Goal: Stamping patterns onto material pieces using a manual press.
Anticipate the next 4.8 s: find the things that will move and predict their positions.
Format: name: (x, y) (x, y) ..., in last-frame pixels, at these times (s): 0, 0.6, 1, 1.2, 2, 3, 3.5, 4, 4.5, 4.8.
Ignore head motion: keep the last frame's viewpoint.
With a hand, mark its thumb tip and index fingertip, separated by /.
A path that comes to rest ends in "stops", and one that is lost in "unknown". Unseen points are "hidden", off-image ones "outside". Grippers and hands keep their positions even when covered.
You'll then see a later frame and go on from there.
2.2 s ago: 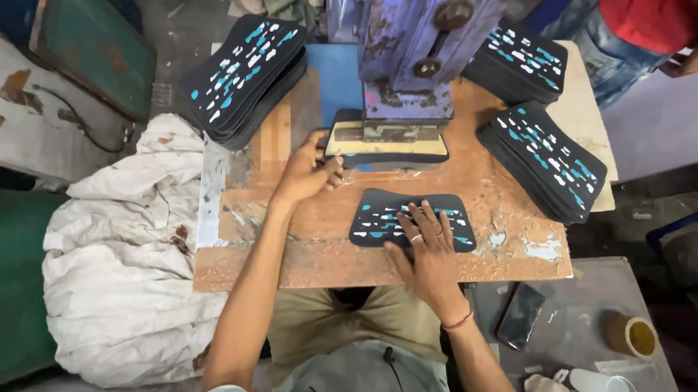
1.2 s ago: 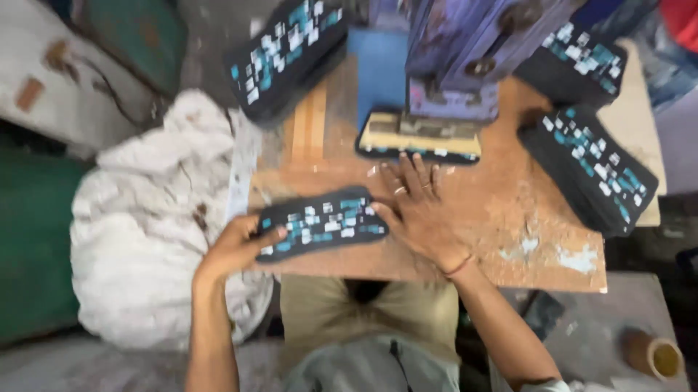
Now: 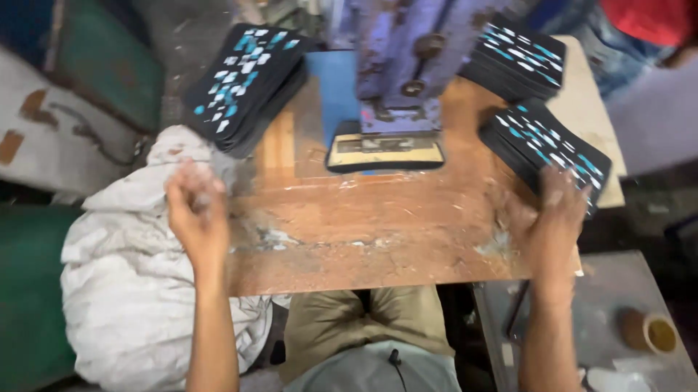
black patterned piece: (385, 166) (385, 166) (380, 162) (323, 204) (296, 241) (220, 74) stops
black patterned piece: (551, 147) (417, 213) (410, 222) (421, 226) (372, 166) (372, 166) (372, 166) (377, 163) (285, 248) (295, 243)
black patterned piece: hidden (542, 150) (542, 150) (542, 150) (542, 150) (542, 150) (446, 187) (409, 220) (423, 202) (378, 161)
left hand: (222, 182)/(190, 163) (296, 196)/(272, 165) (330, 168)/(324, 145) (276, 233)/(280, 211) (266, 258)/(265, 256) (190, 123)/(155, 100) (298, 226)/(289, 207) (326, 170)/(309, 142) (243, 280)/(247, 268) (262, 256)/(262, 257)
right hand: (496, 203)/(526, 174) (395, 245)/(409, 212) (388, 250)/(400, 219) (381, 283)/(392, 235) (346, 230)/(353, 185) (394, 267)/(398, 233) (458, 212)/(457, 187) (395, 248)/(406, 219) (378, 258)/(395, 210) (337, 203)/(348, 160)

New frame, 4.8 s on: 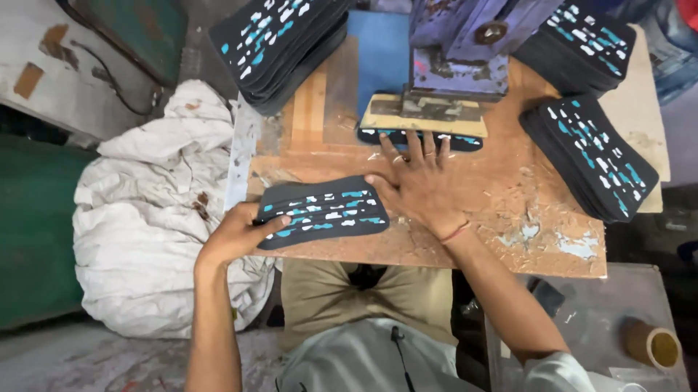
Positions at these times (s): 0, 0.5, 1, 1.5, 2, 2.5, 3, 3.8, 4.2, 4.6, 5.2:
black patterned piece: (323, 212) (319, 211) (316, 216) (262, 9) (274, 30) (274, 30) (274, 30) (274, 30) (274, 30) hidden hidden
black patterned piece: (421, 138) (416, 143) (416, 143) (416, 143) (416, 143) (422, 143) (321, 219) (324, 219) (304, 164) (267, 23) (267, 23)
black patterned piece: (597, 152) (597, 152) (597, 152) (563, 150) (441, 202) (444, 208) (455, 158) (417, 144) stops
black patterned piece: hidden hidden hidden hidden (600, 152) (600, 152) (600, 152) (600, 152) (600, 152) (600, 152) (481, 185)
left hand: (287, 222)/(286, 223) (286, 227)/(284, 223) (277, 223)/(275, 217) (236, 44)/(202, 7) (324, 192)/(314, 170) (370, 141)/(361, 110) (275, 234)/(278, 224) (285, 228)/(285, 225) (268, 185)/(269, 179) (230, 69)/(187, 33) (315, 198)/(311, 179)
right hand: (370, 177)/(387, 134) (389, 228)/(398, 188) (401, 242)/(411, 207) (549, 174)/(579, 147) (417, 220)/(433, 192) (416, 230)/(431, 200) (398, 201)/(423, 156) (387, 244)/(397, 203) (448, 232)/(463, 201) (536, 196)/(544, 180) (500, 221)/(505, 206)

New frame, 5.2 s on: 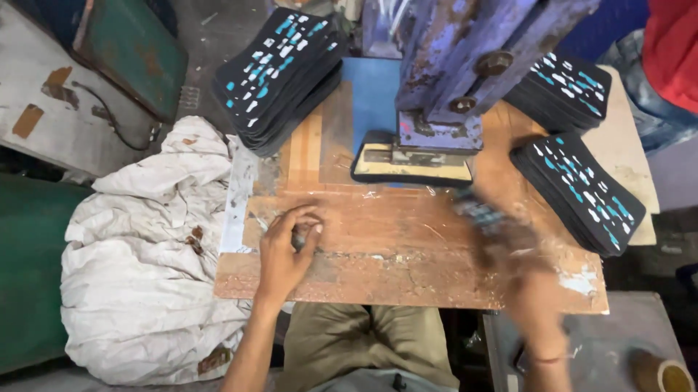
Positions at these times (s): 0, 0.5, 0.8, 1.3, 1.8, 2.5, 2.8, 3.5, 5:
black patterned piece: (412, 179) (412, 179) (426, 166) (327, 241) (322, 236) (285, 137) (284, 60) stops
black patterned piece: (480, 213) (443, 232) (449, 227) (424, 176) (417, 172) (417, 172) (417, 172) (417, 172) (322, 239)
black patterned piece: (586, 189) (586, 189) (586, 189) (586, 189) (586, 189) (586, 189) (586, 189) (570, 180) (419, 175)
left hand: (318, 226)/(313, 207) (354, 178)/(333, 145) (368, 172)/(368, 149) (288, 252)/(286, 254) (283, 248)/(281, 251) (246, 166)/(242, 158) (245, 99)/(210, 69) (334, 217)/(328, 197) (289, 246)/(284, 250)
right hand: (499, 249)/(504, 234) (424, 257)/(437, 233) (407, 272)/(424, 234) (379, 210)/(395, 168) (380, 252)/(390, 210) (392, 280)/(400, 246) (424, 276)/(437, 244) (560, 202)/(571, 187) (362, 212)/(378, 172)

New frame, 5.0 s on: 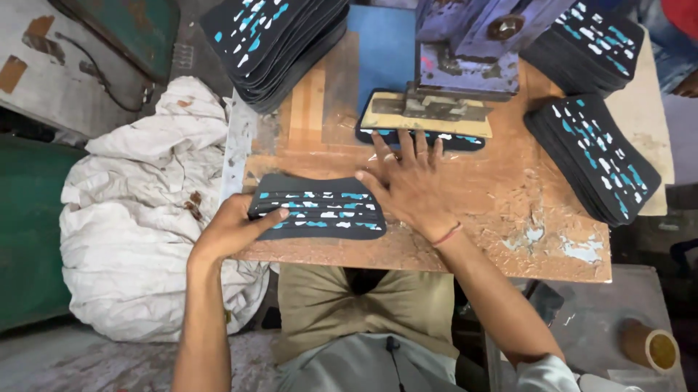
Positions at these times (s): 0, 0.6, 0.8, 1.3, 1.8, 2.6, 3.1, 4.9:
black patterned piece: (317, 208) (317, 206) (305, 186) outside outside outside outside hidden
black patterned piece: (421, 139) (420, 135) (420, 135) (420, 135) (420, 135) (423, 126) (318, 219) hidden
black patterned piece: (601, 152) (601, 152) (601, 152) (601, 152) (470, 189) (451, 199) (434, 135) (418, 141)
black patterned piece: hidden hidden hidden hidden (601, 145) (601, 145) (601, 145) (468, 221)
left hand: (283, 215)/(278, 219) (278, 211)/(280, 204) (263, 187)/(263, 182) (225, 95)/(198, 70) (319, 187)/(311, 169) (364, 129)/(362, 105) (282, 221)/(282, 219) unknown
right hand: (360, 180)/(377, 136) (393, 243)/(406, 200) (394, 242)/(405, 202) (473, 225)/(485, 189) (485, 218)/(496, 186) (415, 231)/(437, 194) (381, 172)/(401, 127) (458, 243)/(473, 216)

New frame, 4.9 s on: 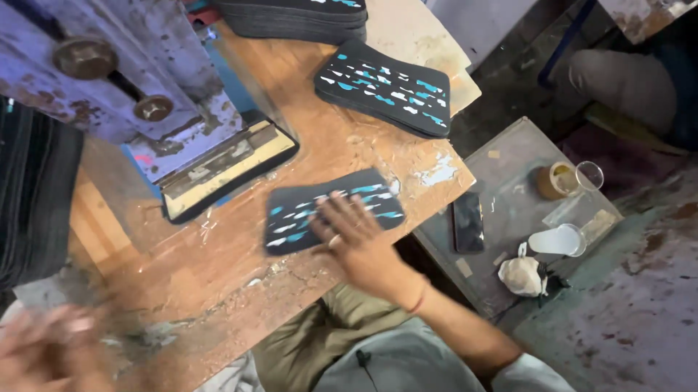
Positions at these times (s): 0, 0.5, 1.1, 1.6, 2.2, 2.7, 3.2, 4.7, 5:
black patterned piece: (234, 181) (234, 181) (237, 192) (199, 302) (201, 305) (33, 282) outside stops
black patterned piece: (333, 211) (310, 210) (317, 211) (245, 163) (243, 169) (243, 169) (243, 169) (194, 316) (202, 299)
black patterned piece: (386, 87) (386, 87) (386, 87) (386, 87) (386, 87) (386, 87) (307, 214) (264, 173) (225, 177)
right hand: (330, 241)/(324, 210) (290, 260)/(288, 227) (296, 284)/(285, 240) (215, 241)/(196, 186) (272, 287)/(250, 243) (350, 186)/(336, 150) (308, 246)/(299, 208) (259, 252)/(242, 194) (208, 248)/(191, 194)

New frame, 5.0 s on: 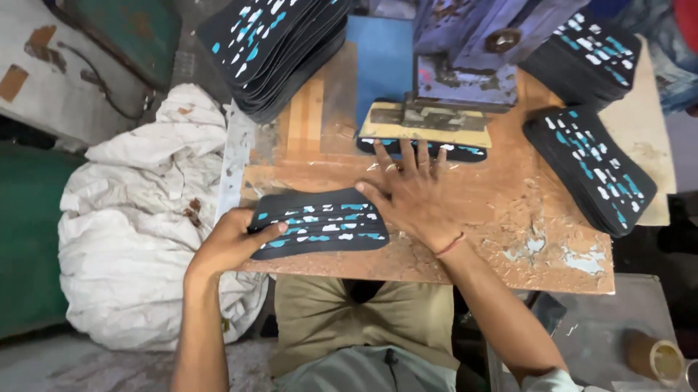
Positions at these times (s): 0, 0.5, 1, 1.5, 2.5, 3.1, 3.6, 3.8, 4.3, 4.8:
black patterned piece: (317, 223) (315, 229) (246, 30) (264, 5) (263, 31) (263, 31) (263, 31) (263, 31) (263, 31) hidden
black patterned piece: (422, 149) (411, 152) (411, 152) (411, 152) (413, 154) (312, 235) (326, 230) (322, 228) (314, 210) (260, 10)
black patterned piece: (597, 164) (597, 164) (597, 164) (570, 144) (439, 221) (448, 168) (409, 154) stops
black patterned piece: hidden hidden hidden hidden (590, 168) (590, 168) (590, 168) (590, 168) (590, 168) (488, 185)
left hand: (282, 229)/(277, 235) (280, 237)/(281, 231) (221, 73)/(189, 30) (286, 74)/outside (361, 155)/(347, 122) (270, 250)/(272, 244) (289, 241)/(281, 244) (287, 238)/(279, 242) (273, 217)/(272, 219) (229, 77)/(177, 27)
right hand: (359, 190)/(377, 143) (382, 253)/(394, 209) (386, 257)/(395, 219) (554, 175)/(593, 145) (418, 239)/(432, 212) (396, 214)/(418, 169) (369, 206)/(379, 163) (385, 241)/(393, 198) (416, 239)/(428, 204) (495, 223)/(507, 194)

